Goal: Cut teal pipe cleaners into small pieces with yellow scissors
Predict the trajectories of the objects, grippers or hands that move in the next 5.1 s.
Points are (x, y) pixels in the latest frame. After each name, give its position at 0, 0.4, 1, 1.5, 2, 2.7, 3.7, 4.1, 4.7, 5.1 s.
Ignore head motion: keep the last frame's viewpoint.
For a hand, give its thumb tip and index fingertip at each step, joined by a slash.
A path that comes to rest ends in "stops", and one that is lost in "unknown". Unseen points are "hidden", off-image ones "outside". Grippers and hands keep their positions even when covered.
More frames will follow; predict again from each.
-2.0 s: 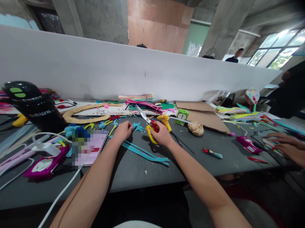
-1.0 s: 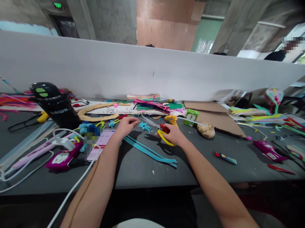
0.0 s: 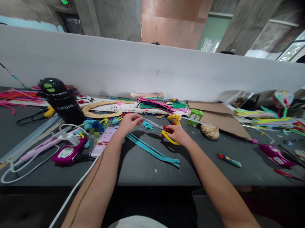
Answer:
yellow and red scissors: (163, 129) (164, 127) (168, 120) (168, 120) (165, 122) (168, 120) (167, 120) (167, 120) (164, 126) (164, 127)
short teal pipe cleaner piece: (143, 118) (144, 119) (157, 126) (157, 128) (159, 131) (158, 129) (158, 129) (158, 130) (143, 116) (143, 116)
left hand: (144, 118)/(143, 120) (145, 117)/(143, 120) (158, 123)/(155, 127) (153, 118)/(151, 126) (161, 133)/(159, 134) (142, 116)/(140, 120) (157, 128)/(157, 125) (160, 129)/(158, 132) (144, 116)/(143, 120) (144, 117)/(141, 120)
right hand: (162, 135)/(169, 135) (161, 134)/(169, 134) (159, 124)/(163, 127) (158, 127)/(165, 126) (158, 131)/(163, 128) (160, 129)/(165, 127) (159, 129)/(165, 127) (159, 130)/(164, 128) (162, 133)/(170, 133) (162, 133)/(170, 133)

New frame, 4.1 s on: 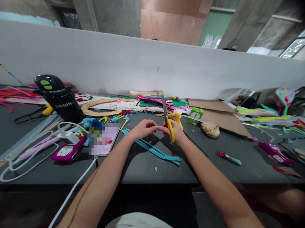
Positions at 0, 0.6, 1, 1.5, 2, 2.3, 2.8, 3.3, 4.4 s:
yellow and red scissors: (167, 118) (164, 124) stops
short teal pipe cleaner piece: (158, 128) (143, 114) stops
left hand: (160, 127)/(158, 131) (144, 114)/(143, 118) stops
right hand: (159, 128)/(164, 126) (162, 131)/(170, 131) stops

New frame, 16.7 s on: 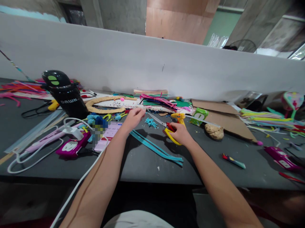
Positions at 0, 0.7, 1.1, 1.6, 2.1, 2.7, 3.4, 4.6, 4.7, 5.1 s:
short teal pipe cleaner piece: hidden hidden hidden hidden hidden (150, 120) (140, 112) (145, 111) stops
left hand: (146, 110)/(142, 118) (146, 110)/(142, 118) (146, 110)/(143, 118) (145, 110)/(143, 118) (140, 110)/(139, 117) (151, 122)/(148, 121) (142, 113)/(139, 115) (148, 112)/(145, 117) stops

